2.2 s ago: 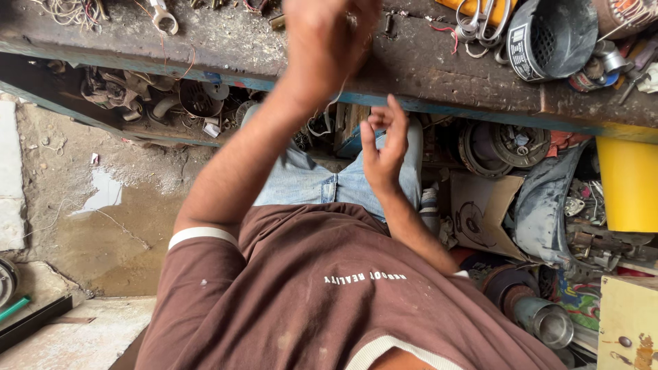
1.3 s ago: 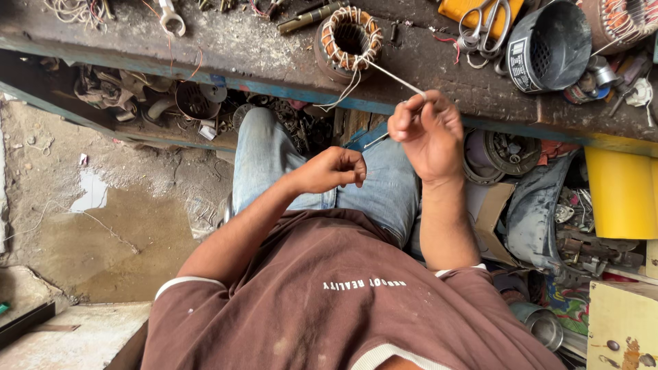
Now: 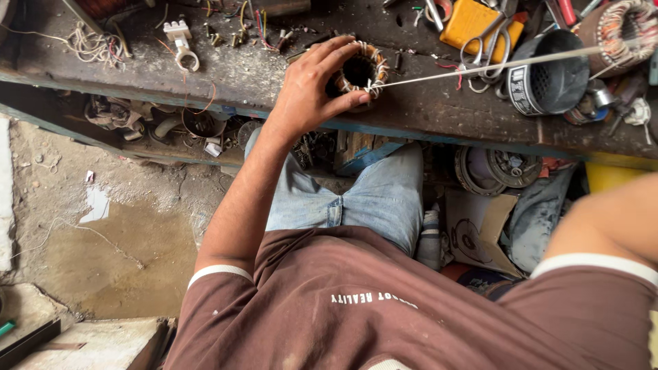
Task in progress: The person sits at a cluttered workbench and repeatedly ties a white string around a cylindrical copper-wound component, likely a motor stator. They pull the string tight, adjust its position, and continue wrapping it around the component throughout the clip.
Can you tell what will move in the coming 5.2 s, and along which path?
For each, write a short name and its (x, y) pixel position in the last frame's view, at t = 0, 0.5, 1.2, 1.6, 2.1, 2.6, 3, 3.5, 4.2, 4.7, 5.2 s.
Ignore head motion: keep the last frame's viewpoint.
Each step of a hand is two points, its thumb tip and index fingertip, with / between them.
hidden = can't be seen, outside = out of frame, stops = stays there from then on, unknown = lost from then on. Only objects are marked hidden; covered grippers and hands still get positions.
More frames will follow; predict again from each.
white string: hidden (517, 152) (389, 191) (393, 162) (381, 171) (390, 158) (366, 159) (381, 194) (361, 136) (318, 144) (340, 130)
left hand: (369, 100)/(356, 45) (365, 102)/(351, 61) (359, 100)/(349, 61) (355, 100)/(337, 78) (363, 100)/(340, 82) (363, 106)/(349, 73) (368, 111)/(353, 79) (368, 110)/(357, 51) (365, 114)/(351, 70) (372, 198)/(375, 173) (365, 188)/(356, 184)

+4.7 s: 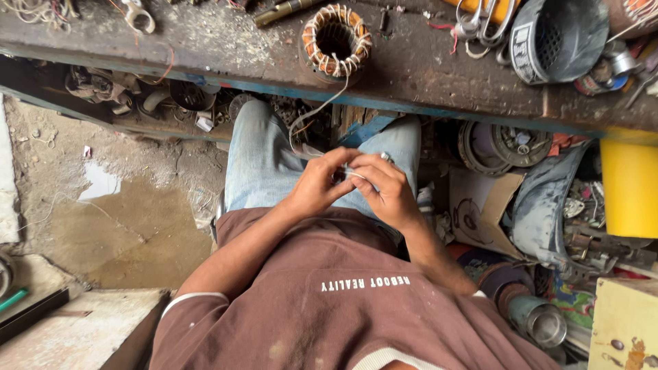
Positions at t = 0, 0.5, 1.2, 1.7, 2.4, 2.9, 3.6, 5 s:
white string: (298, 123) (323, 108) (312, 111) (320, 118) (318, 124) (335, 106) (341, 102) (333, 121)
thin copper wire needle: hidden hidden (337, 142) (359, 135) (350, 161) (371, 122) (367, 146) hidden
left hand: (358, 182)/(362, 155) (348, 173)/(338, 168) (314, 149)/(307, 149) (347, 162)/(352, 158) (361, 166)/(359, 167) (355, 146)/(355, 141) (358, 130)/(367, 131) (326, 158)/(327, 159)
right hand: (353, 179)/(355, 175) (374, 182)/(382, 181) (381, 151)/(383, 147) (355, 171)/(357, 168) (357, 165)/(359, 154) (387, 149)/(383, 151) (372, 158)/(370, 153) (330, 188)/(329, 178)

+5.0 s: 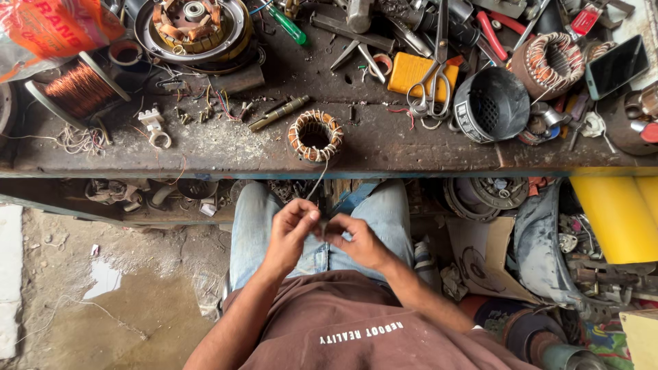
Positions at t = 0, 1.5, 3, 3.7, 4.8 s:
white string: (318, 181) (310, 190) (308, 189) (316, 184) (318, 167)
left hand: (316, 213)/(317, 213) (324, 240)/(324, 234) (327, 233)/(326, 229) (332, 210)/(342, 213) (337, 207)/(336, 194)
right hand: (325, 238)/(323, 230) (334, 242)/(336, 238) (334, 232)/(336, 230) (366, 195)/(360, 175) (352, 212)/(350, 211)

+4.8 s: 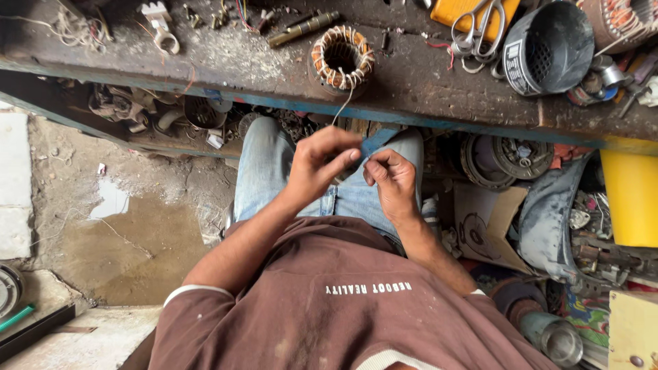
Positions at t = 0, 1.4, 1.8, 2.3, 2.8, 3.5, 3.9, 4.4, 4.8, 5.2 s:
copper-wound motor stator: (341, 61) (342, 62) (342, 63) (348, 54) (355, 50) (341, 63) (341, 63) (341, 63) (341, 63) (352, 63)
white string: (341, 108) (344, 138) (340, 146) (327, 134) (339, 147) (415, 105) (482, 112) (415, 147) (377, 112) (374, 114)
thin copper wire needle: hidden (372, 104) (373, 102) (360, 83) hidden hidden hidden hidden hidden hidden
left hand: (358, 155)/(360, 140) (354, 93)/(337, 43) (354, 96)/(340, 56) (356, 57)/(335, 61) (373, 41)/(366, 30) (375, 230)/(379, 232) (357, 200)/(359, 200) (328, 177)/(328, 170) (346, 154)/(343, 136) (351, 92)/(342, 64)
right hand: (371, 164)/(369, 164) (387, 130)/(387, 123) (388, 119)/(387, 114) (359, 89)/(365, 85) (377, 112)/(396, 89) (523, 145)/(461, 129) (581, 162)/(552, 163) (478, 137)/(460, 152) (417, 127)/(409, 145) (409, 140)/(401, 154)

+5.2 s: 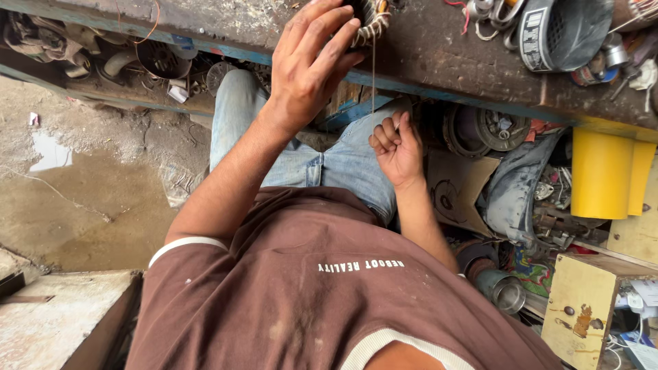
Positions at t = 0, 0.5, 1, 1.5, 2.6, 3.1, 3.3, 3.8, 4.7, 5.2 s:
copper-wound motor stator: (362, 21) (366, 23) (346, 24) stops
white string: (373, 82) (372, 84) (352, 111) (335, 123) (340, 96) (348, 83) (350, 93) (345, 76) (403, 168) (423, 149)
left hand: (359, 55)/(356, 20) (354, 58)/(356, 24) (354, 187)/(350, 182) (298, 130)/(295, 129) (357, 138)/(349, 129) (374, 165)/(360, 101) (390, 178)/(382, 102) (405, 165)/(418, 109) (367, 108)/(371, 107) (393, 102)/(391, 99)
right hand: (408, 114)/(398, 129) (398, 120)/(390, 132) (407, 118)/(395, 131) (391, 128)/(402, 117) (349, 149)/(353, 143) (350, 160)/(360, 150) (356, 155)/(362, 148) (358, 158)/(356, 152) (403, 127)/(391, 113) (416, 115)/(410, 107)

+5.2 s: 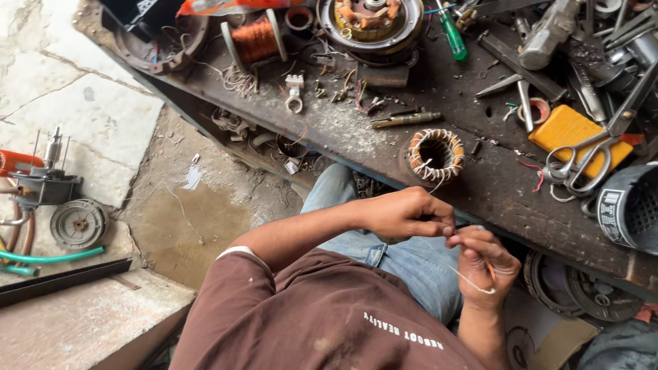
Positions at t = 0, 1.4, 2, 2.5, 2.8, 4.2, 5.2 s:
white string: (468, 281) (413, 231) (411, 230) (409, 232) (403, 222) (410, 199) (518, 243)
left hand: (447, 234)/(447, 230) (423, 176)/(410, 156) (424, 174)/(410, 156) (423, 172)/(413, 153) (423, 172)/(412, 152) (406, 155)/(410, 151) (394, 268)/(387, 268)
right hand: (469, 249)/(464, 241) (462, 217)/(461, 208) (459, 208)/(458, 200) (423, 214)/(424, 204) (437, 214)/(433, 204) (414, 250)/(421, 239) (616, 356)/(570, 332)

